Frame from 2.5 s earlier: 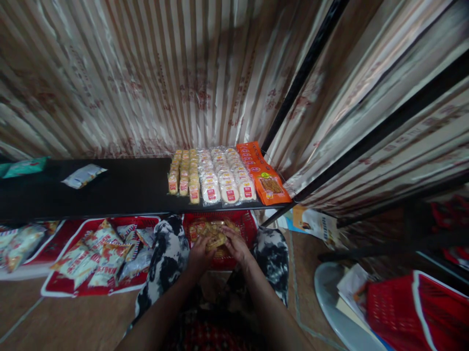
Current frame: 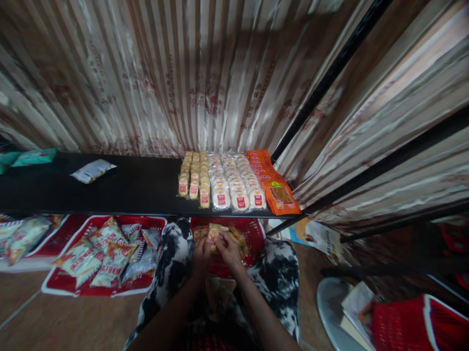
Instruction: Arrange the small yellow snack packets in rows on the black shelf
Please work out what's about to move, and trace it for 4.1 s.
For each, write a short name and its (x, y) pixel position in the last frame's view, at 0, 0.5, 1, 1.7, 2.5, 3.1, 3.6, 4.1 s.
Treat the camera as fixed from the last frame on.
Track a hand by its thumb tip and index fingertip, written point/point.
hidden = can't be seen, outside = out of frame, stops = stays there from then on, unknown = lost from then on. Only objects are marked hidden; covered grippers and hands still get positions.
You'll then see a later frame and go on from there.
small yellow snack packet: (214, 234) (208, 226) (195, 208) (191, 199) (193, 195) stops
left hand: (207, 240)/(211, 240) (201, 234)/(202, 231) (193, 215)/(192, 214) (184, 207)/(186, 201) (187, 206)/(189, 199) (188, 207)/(191, 199) (189, 206)/(192, 199) (192, 214)/(196, 209)
right hand: (215, 239)/(215, 234) (209, 231)/(213, 227) (200, 221)/(198, 209) (194, 211)/(194, 200) (196, 211)/(193, 202) (196, 213)/(193, 200) (197, 214)/(192, 202) (200, 221)/(193, 213)

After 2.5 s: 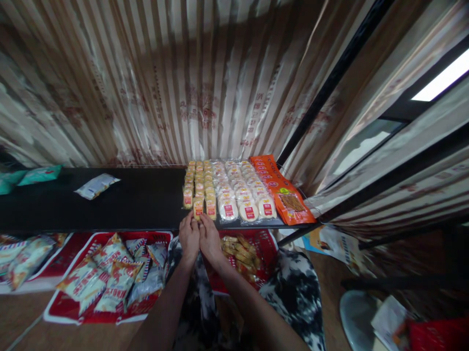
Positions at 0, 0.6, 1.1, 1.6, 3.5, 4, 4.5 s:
left hand: (193, 220)/(194, 212) (194, 220)/(196, 212) (195, 220)/(197, 211) (198, 229)/(202, 223) (224, 277)/(228, 278) (223, 277)/(227, 278) (220, 274)/(221, 257)
right hand: (202, 225)/(199, 215) (202, 227)/(199, 213) (203, 228)/(198, 215) (207, 236)/(199, 227) unknown

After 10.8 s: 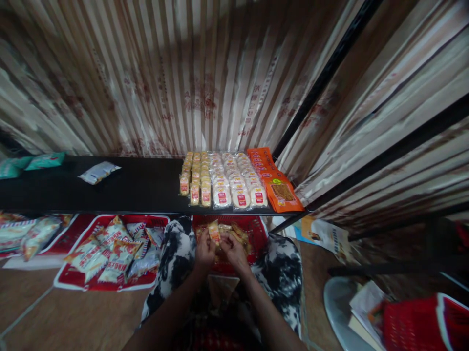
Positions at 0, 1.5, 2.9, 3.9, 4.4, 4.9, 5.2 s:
small yellow snack packet: (215, 233) (179, 196) (183, 193) (184, 192) (188, 194) stops
left hand: (213, 240)/(210, 230) (177, 203)/(176, 197) (180, 201)/(179, 194) (182, 201)/(181, 193) (174, 191)/(174, 185) (184, 183)/(183, 177) (186, 183)/(185, 177)
right hand: (220, 241)/(220, 236) (182, 212)/(177, 202) (182, 209)/(180, 199) (185, 210)/(182, 199) (199, 199)/(199, 187) (196, 190)/(199, 179) (197, 191)/(200, 180)

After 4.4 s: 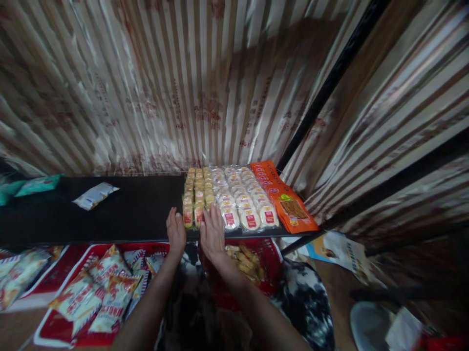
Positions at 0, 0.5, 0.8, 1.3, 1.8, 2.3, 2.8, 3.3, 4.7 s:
left hand: (177, 215)/(176, 208) (187, 205)/(185, 198) (189, 205)/(187, 198) (179, 190)/(181, 187) (185, 188)/(188, 184) (186, 179)/(191, 176) (184, 175)/(191, 173) (172, 188)/(178, 187) unknown
right hand: (204, 224)/(204, 210) (200, 213)/(203, 200) (201, 213)/(204, 201) (201, 197)/(202, 186) (198, 194)/(200, 187) (201, 188)/(202, 181) (200, 185)/(202, 179) (210, 183)/(208, 178) (229, 278)/(223, 276)

